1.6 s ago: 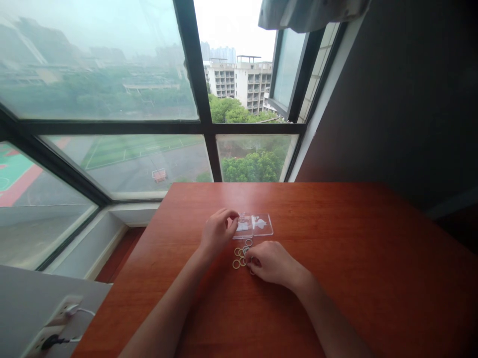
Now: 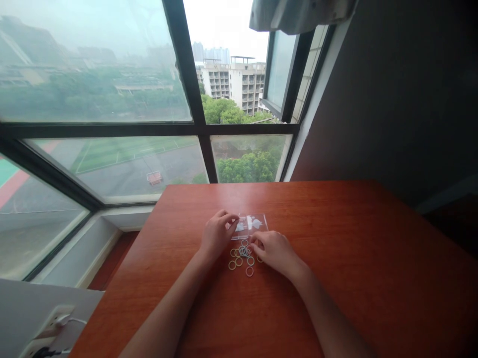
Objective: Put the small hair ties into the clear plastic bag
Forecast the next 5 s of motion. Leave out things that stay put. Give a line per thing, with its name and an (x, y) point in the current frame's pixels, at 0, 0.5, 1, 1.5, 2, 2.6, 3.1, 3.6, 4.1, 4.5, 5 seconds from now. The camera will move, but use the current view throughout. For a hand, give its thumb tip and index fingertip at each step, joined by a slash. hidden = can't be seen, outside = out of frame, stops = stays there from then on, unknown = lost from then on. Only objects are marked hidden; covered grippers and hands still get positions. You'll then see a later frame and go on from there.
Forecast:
pink hair tie: hidden (248, 247) (251, 232) (241, 221) hidden hidden hidden hidden hidden hidden hidden
pink hair tie: (249, 271) (249, 271) (249, 271) (249, 271) (249, 271) (248, 272) (251, 231) (251, 233) (249, 232) (239, 220) hidden
left hand: (238, 221)/(238, 222) (234, 220)/(236, 220) (247, 232)/(250, 233) (239, 224)/(240, 226) (233, 221)/(235, 220) (233, 222)/(236, 221) (248, 231)/(249, 232) (248, 235)/(249, 237) (243, 233)/(246, 235) (236, 219)/(237, 221) (229, 220)/(231, 220)
right hand: (254, 245)/(252, 246) (252, 249)/(251, 250) (255, 236)/(254, 235) (256, 235)/(253, 233) (256, 243)/(252, 246) (254, 269)/(249, 274) (255, 234)/(255, 235) (255, 234)/(254, 234) (255, 233)/(254, 233) (256, 234)/(254, 234) (264, 253)/(261, 255)

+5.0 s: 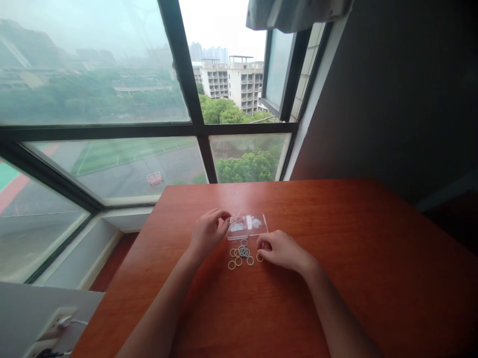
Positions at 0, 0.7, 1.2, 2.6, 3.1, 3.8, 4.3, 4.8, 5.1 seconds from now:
light blue hair tie: (245, 250) (245, 250) (247, 250) (245, 236) (242, 233) hidden hidden hidden hidden
light blue hair tie: hidden hidden hidden (240, 254) (240, 254) (242, 252) (244, 244) (240, 232) (232, 230)
left hand: (228, 220)/(231, 220) (226, 224)/(230, 224) (233, 242)/(233, 247) (239, 238)/(241, 242) (239, 238)/(241, 241) (227, 226)/(230, 226) (236, 232)/(238, 235) (237, 234)/(239, 238) (229, 230)/(231, 232)
right hand: (263, 253)/(261, 254) (253, 252)/(249, 254) (252, 251)/(249, 250) (250, 240)/(248, 241) (248, 240)/(246, 240) (245, 252)/(244, 252) (248, 244)/(245, 245) (248, 238)/(247, 239) (246, 247)/(244, 244)

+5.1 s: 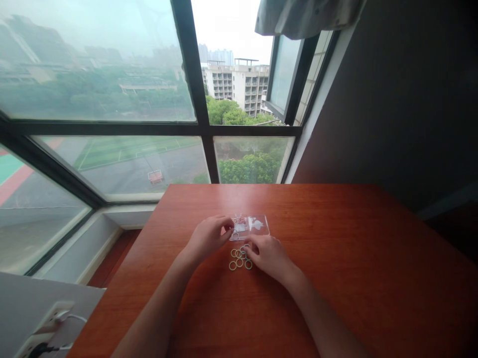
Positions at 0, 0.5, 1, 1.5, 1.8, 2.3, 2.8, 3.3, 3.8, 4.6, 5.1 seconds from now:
light blue hair tie: (243, 251) (244, 251) (243, 253) (243, 259) (243, 253) (247, 236) (234, 229) hidden hidden hidden hidden
light blue hair tie: hidden hidden hidden hidden hidden (251, 258) (251, 258) (249, 255) (248, 238) (235, 233) hidden
left hand: (230, 230)/(232, 232) (231, 228)/(233, 230) (234, 231)/(238, 234) (235, 232)/(238, 235) (237, 233)/(239, 236) (241, 237)/(243, 242) (231, 229)/(234, 227) (233, 229)/(237, 230) (244, 239)/(246, 244) (230, 231)/(230, 234) (235, 232)/(236, 235)
right hand: (247, 248)/(245, 245) (248, 250)/(246, 251) (247, 254)/(246, 253) (247, 258)/(245, 259) (247, 253)/(245, 253) (251, 239)/(250, 239) (254, 255)/(251, 255) (254, 253)/(252, 256) (253, 240)/(251, 238) (254, 251)/(254, 252) (253, 247)/(253, 250)

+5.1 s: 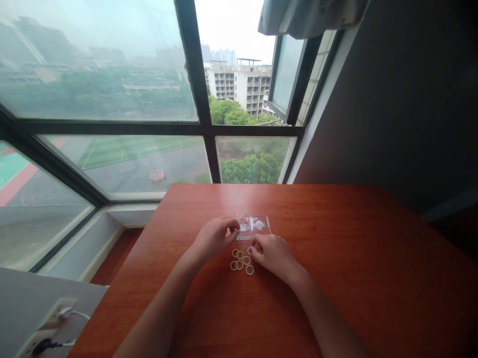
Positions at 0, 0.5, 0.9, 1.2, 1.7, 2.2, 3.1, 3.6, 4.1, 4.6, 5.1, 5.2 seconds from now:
light blue hair tie: (249, 251) (250, 237) (241, 231) (237, 232) hidden hidden hidden hidden hidden hidden hidden hidden
pale green hair tie: (246, 260) (246, 260) (246, 260) (246, 260) (246, 260) (246, 258) (250, 237) (237, 229) hidden hidden hidden hidden
pale green hair tie: (249, 270) (249, 270) (249, 270) (249, 270) (249, 270) (249, 270) (249, 270) (249, 270) (249, 270) (251, 269) (251, 235) (252, 237)
left hand: (237, 232)/(238, 235) (246, 239)/(248, 243) (238, 233)/(238, 237) (234, 232)/(234, 235) (233, 231)/(233, 233) (232, 228)/(232, 230) (246, 239)/(248, 242) (233, 229)/(236, 232) (229, 232)/(232, 234) (232, 228)/(233, 230) (247, 237)/(248, 241) (249, 238)/(249, 242)
right hand: (254, 247)/(254, 250) (254, 240)/(252, 238) (254, 240)/(253, 240) (253, 241)/(252, 243) (253, 244)/(250, 245) (249, 253)/(247, 255) (253, 240)/(252, 240) (254, 240)/(253, 241) (255, 252)/(251, 255) (255, 267)/(251, 269) (256, 239)/(255, 238) (256, 239)/(255, 238)

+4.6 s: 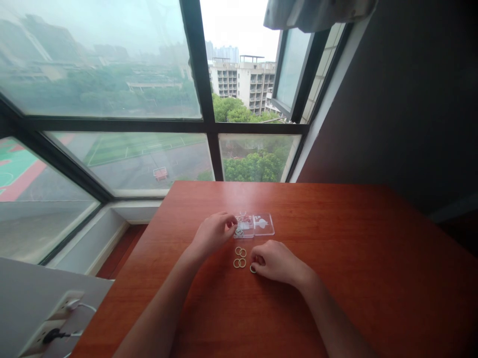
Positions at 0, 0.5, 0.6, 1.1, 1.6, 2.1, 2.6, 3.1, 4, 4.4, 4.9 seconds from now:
pale green hair tie: (253, 267) (254, 234) (255, 236) (255, 235) (239, 225) hidden hidden hidden hidden hidden hidden
yellow hair tie: (260, 256) (260, 256) (260, 256) (260, 256) (260, 256) (260, 256) (260, 258) (255, 235) (255, 246) (255, 232) (252, 232)
left hand: (235, 226)/(236, 227) (250, 235)/(250, 239) (252, 236)/(252, 240) (251, 236)/(252, 239) (235, 226)/(236, 229) (235, 226)/(236, 229) (237, 229)/(238, 232) (250, 235)/(250, 238) (244, 232)/(247, 235) (251, 233)/(253, 237) (248, 233)/(251, 234)
right hand: (258, 265)/(254, 267) (259, 237)/(258, 236) (259, 237)/(258, 236) (259, 237)/(257, 236) (260, 236)/(258, 237) (260, 238)/(257, 239) (265, 255)/(263, 259) (260, 237)/(259, 237) (259, 246)/(259, 251) (259, 237)/(256, 236) (259, 236)/(255, 234)

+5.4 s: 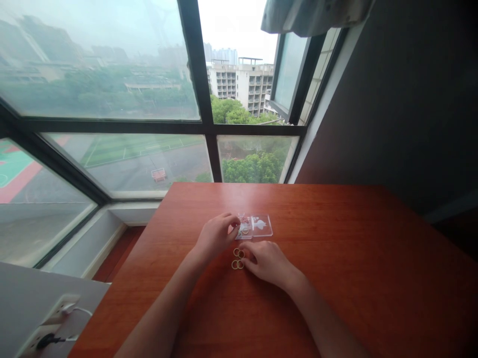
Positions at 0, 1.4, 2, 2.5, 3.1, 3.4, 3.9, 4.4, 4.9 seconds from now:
yellow hair tie: (241, 263) (248, 232) (245, 233) (245, 233) hidden hidden hidden hidden hidden
yellow hair tie: (242, 254) (242, 254) (248, 254) (247, 258) (249, 251) (251, 255) (252, 235) (248, 232) (246, 234)
left hand: (236, 228)/(240, 229) (244, 233)/(245, 235) (238, 228)/(242, 228) (239, 229)/(243, 229) (241, 230)/(244, 233) (241, 230)/(244, 233) (249, 237)/(251, 240) (243, 230)/(245, 231) (236, 225)/(239, 227)
right hand: (246, 259)/(242, 255) (255, 237)/(252, 236) (250, 252)/(252, 255) (252, 255)/(252, 256) (255, 245)/(253, 247) (253, 252)/(254, 254) (256, 236)/(256, 237) (256, 238)/(252, 236) (242, 259)/(238, 257)

